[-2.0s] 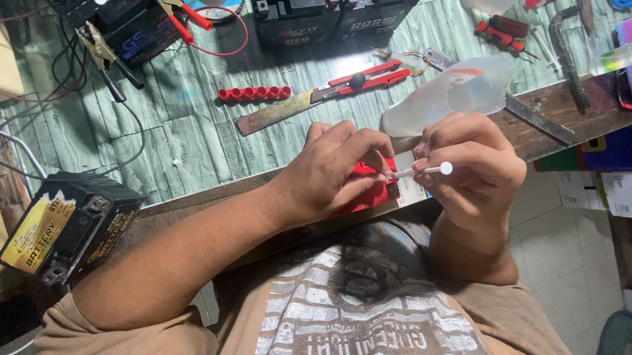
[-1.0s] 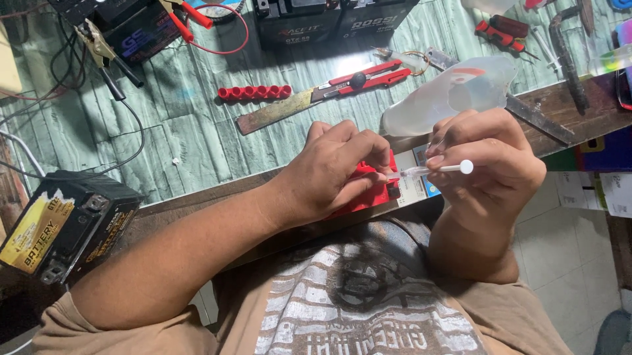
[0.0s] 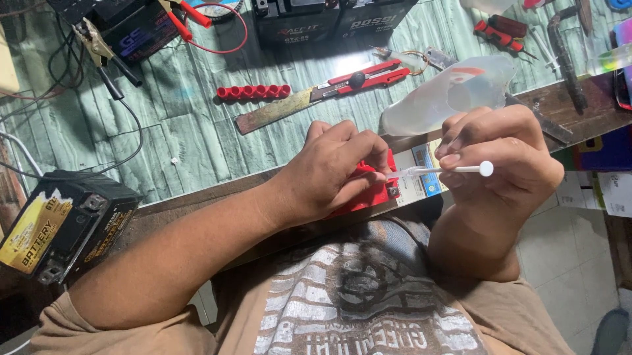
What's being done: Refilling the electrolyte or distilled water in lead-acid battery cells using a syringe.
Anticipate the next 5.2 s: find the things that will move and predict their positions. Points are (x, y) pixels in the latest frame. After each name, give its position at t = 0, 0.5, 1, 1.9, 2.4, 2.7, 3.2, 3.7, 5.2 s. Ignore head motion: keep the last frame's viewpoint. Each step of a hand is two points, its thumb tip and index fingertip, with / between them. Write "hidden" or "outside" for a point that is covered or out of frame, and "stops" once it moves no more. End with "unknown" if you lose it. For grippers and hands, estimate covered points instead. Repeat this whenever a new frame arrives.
thin clear syringe with white plunger: (433, 172) (433, 173) (436, 174) (586, 117) (579, 111) (574, 108) (574, 110) (573, 111) (484, 184)
left hand: (377, 182)/(380, 166) (383, 182)/(390, 155) (389, 191)/(395, 144) (389, 210)/(392, 126) (389, 202)/(394, 132) (390, 202)/(391, 129) (389, 202)/(390, 128) (389, 202)/(390, 128) (373, 158)/(390, 139)
right hand: (440, 168)/(451, 161) (429, 177)/(456, 153) (412, 189)/(518, 152) outside (611, 105)/(617, 116) (601, 106)/outside (603, 108)/outside (602, 112)/outside (493, 182)/(548, 181)

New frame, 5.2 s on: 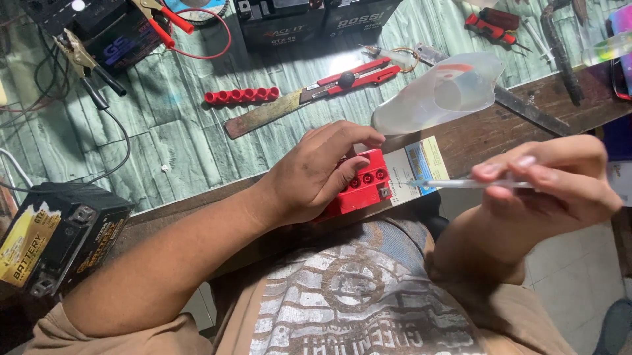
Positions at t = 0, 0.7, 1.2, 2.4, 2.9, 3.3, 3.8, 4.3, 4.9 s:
thin clear syringe with white plunger: (474, 183) (391, 178) (391, 175) (395, 179) (399, 178) (404, 178) (409, 176) (413, 175) (419, 175)
left hand: (361, 160)/(379, 140) (371, 175)/(378, 177) (372, 186)/(388, 170) (368, 175)/(388, 173) (369, 176)/(387, 173) (371, 180)/(387, 174) stops
right hand: (483, 181)/(539, 180) (392, 182)/(406, 167) (399, 181)/(397, 179) (404, 186)/(414, 180) (409, 184)/(424, 175) (410, 181)/(435, 176) (418, 178)/(446, 173) (421, 171)/(457, 175) (430, 171)/(475, 173)

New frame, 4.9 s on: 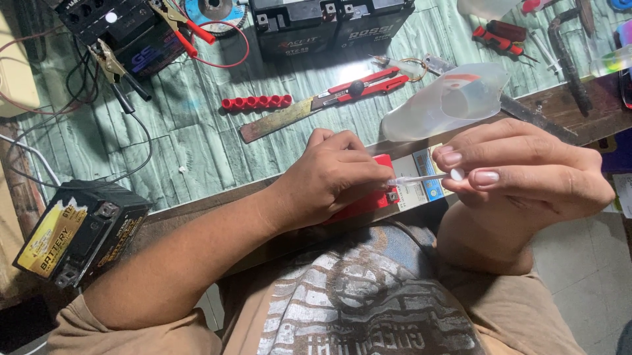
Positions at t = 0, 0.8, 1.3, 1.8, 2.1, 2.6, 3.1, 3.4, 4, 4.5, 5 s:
thin clear syringe with white plunger: (423, 178) (424, 179) (422, 179) (452, 176) (539, 175) (580, 111) (569, 110) (566, 111) (560, 111) (551, 103) (552, 150)
left hand: (378, 186)/(393, 177) (381, 192)/(393, 179) (378, 190)/(393, 174) (384, 188)/(396, 142) (379, 178)/(388, 123) (379, 178)/(388, 124) (378, 180)/(391, 135) (380, 179)/(392, 137) (379, 179)/(391, 138) (380, 183)/(391, 138) (368, 160)/(387, 132)
right hand: (432, 173)/(475, 176) (434, 199)/(461, 161) (399, 202)/(458, 153) (414, 198)/(528, 148) (494, 168)/outside (616, 111)/(630, 114) (589, 102)/(615, 100) (585, 102)/(608, 103) (579, 102)/(604, 104) (590, 97)/(627, 93) (630, 142)/(616, 138)

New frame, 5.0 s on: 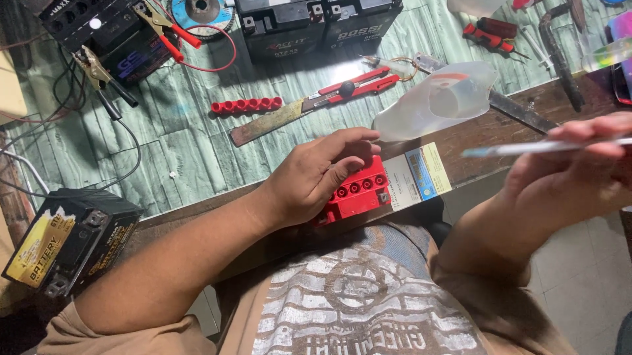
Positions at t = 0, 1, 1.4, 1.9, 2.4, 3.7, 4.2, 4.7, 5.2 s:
thin clear syringe with white plunger: (543, 147) (381, 181) (379, 184) (384, 184) (386, 183) (389, 185) stops
left hand: (357, 162)/(377, 133) (346, 149)/(377, 166) (350, 152)/(382, 157) (379, 185)/(400, 162) (367, 189)/(388, 176) stops
right hand: (619, 138)/(606, 134) (392, 190)/(399, 175) (383, 191)/(382, 184) (387, 189)/(384, 190) (392, 194)/(395, 182) (397, 195)/(404, 182) (395, 197)/(406, 182) (399, 195)/(410, 182) (400, 197)/(414, 183)

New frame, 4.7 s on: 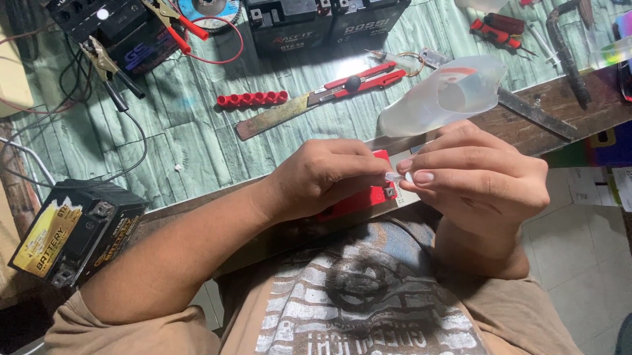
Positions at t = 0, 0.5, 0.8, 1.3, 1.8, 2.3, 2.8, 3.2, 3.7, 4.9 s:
thin clear syringe with white plunger: (398, 177) (399, 176) (401, 176) (418, 178) (416, 179) (408, 181) (512, 155) (587, 99) (576, 91) (549, 95)
left hand: (370, 179)/(391, 170) (370, 179)/(391, 170) (373, 182)/(393, 172) (374, 186)/(388, 178) (374, 188)/(388, 178) (368, 175)/(390, 143) (360, 165)/(377, 115) (357, 162)/(375, 119) (356, 157)/(376, 128) (357, 157)/(377, 128)
right hand: (406, 187)/(418, 174) (406, 189)/(422, 175) (404, 185)/(423, 174) (430, 175)/(458, 176) (428, 183)/(469, 166) (390, 189)/(444, 161) (481, 132)/outside outside (619, 86)/(607, 98) (584, 93)/(611, 89)

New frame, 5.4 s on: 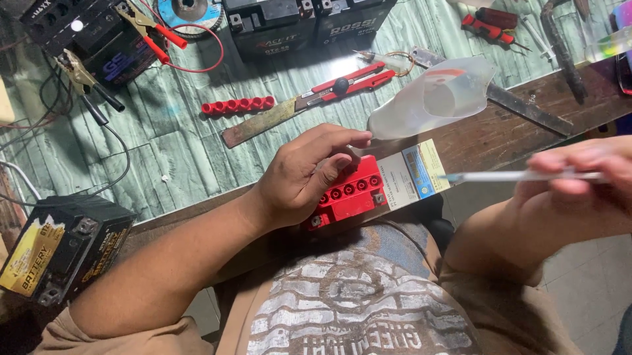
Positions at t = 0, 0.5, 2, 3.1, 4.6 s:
thin clear syringe with white plunger: (523, 177) (413, 183) (379, 178) (390, 176) (396, 174)
left hand: (341, 158)/(367, 136) (343, 159)/(368, 137) (381, 187)/(385, 181) (380, 183)/(377, 184) (380, 179)/(372, 183)
right hand: (569, 173)/(592, 171) (428, 185)/(454, 181) (379, 190)/(383, 172) (402, 187)/(397, 173) (404, 187)/(414, 163)

